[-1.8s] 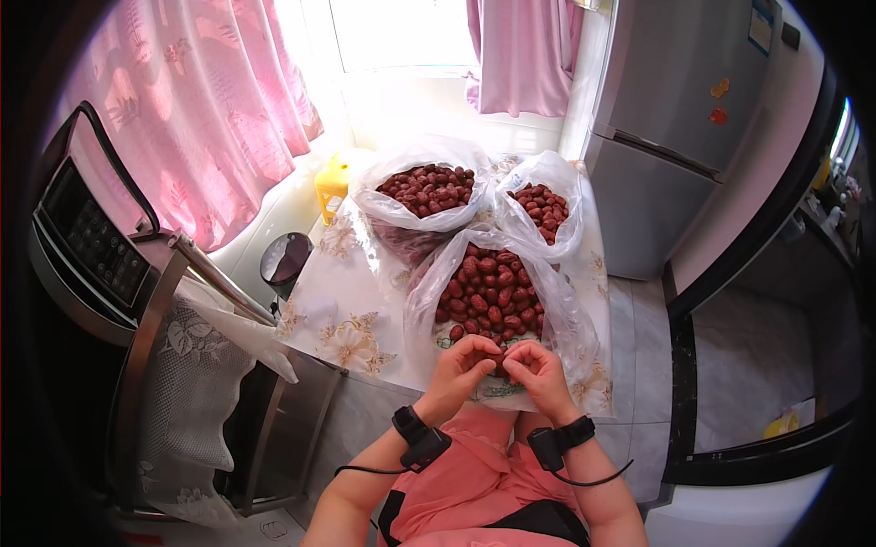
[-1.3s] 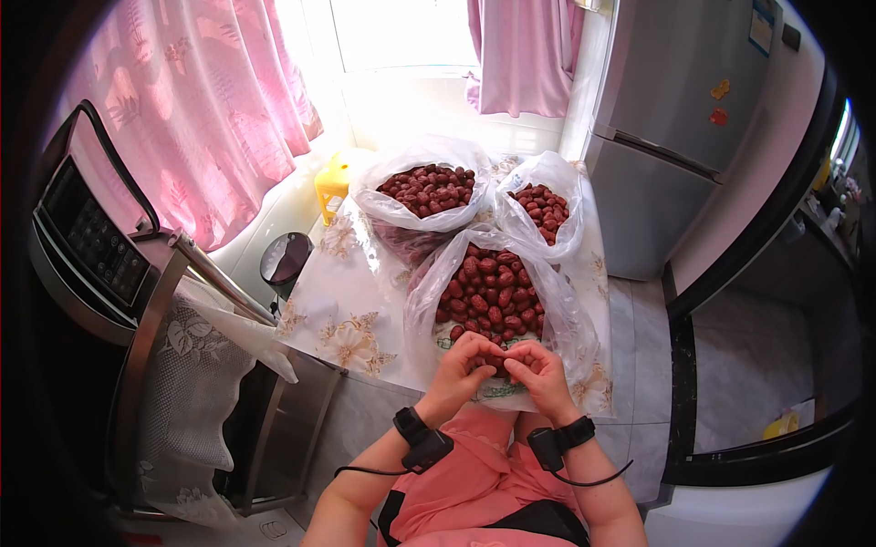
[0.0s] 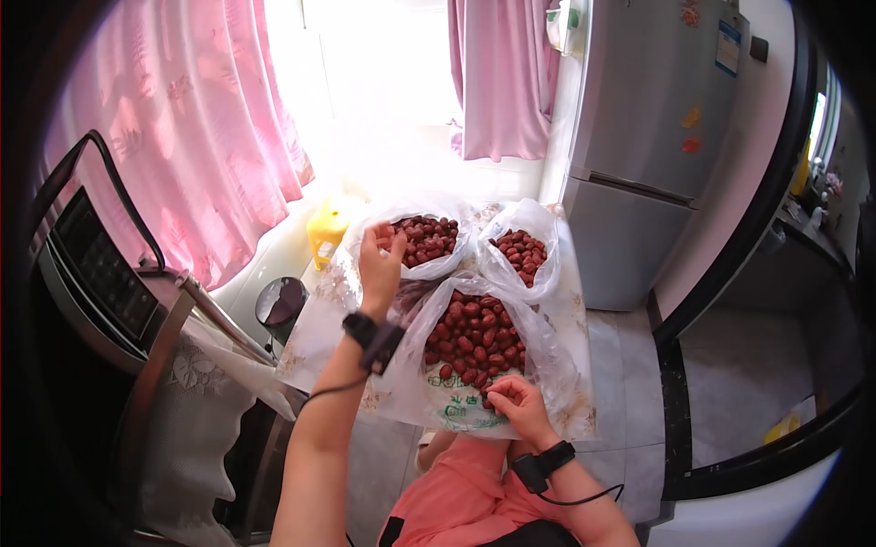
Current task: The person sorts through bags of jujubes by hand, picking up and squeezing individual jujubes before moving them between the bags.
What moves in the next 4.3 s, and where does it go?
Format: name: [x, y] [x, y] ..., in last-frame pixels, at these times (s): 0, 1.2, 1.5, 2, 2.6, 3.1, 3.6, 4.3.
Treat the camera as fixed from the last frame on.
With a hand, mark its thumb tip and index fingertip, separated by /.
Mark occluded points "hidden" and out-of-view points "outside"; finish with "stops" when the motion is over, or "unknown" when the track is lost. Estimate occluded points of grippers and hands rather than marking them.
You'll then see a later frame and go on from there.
left hand: [402, 236]/[391, 226] [460, 385]/[459, 372] stops
right hand: [491, 396]/[489, 392] [493, 399]/[493, 390] [364, 540]/[348, 533] outside outside [363, 510]/[377, 501] [492, 408]/[491, 398] [500, 404]/[503, 385]

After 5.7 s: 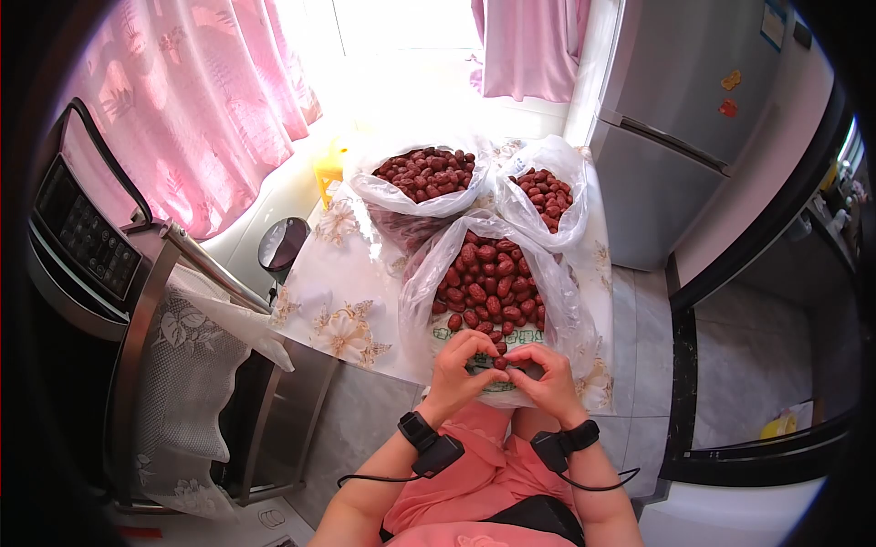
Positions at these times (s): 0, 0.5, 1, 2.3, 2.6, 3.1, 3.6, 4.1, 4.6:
dark red jujube: [500, 362] [500, 361] [498, 361] [501, 361] [502, 365] [419, 242] hidden hidden hidden
left hand: [505, 374]/[493, 354] [500, 369]/[498, 353] [501, 370]/[496, 347] [497, 368]/[499, 353] [494, 371]/[496, 359] [419, 252]/[413, 232] [467, 316]/[469, 303] [499, 357]/[510, 336] [502, 362]/[511, 336]

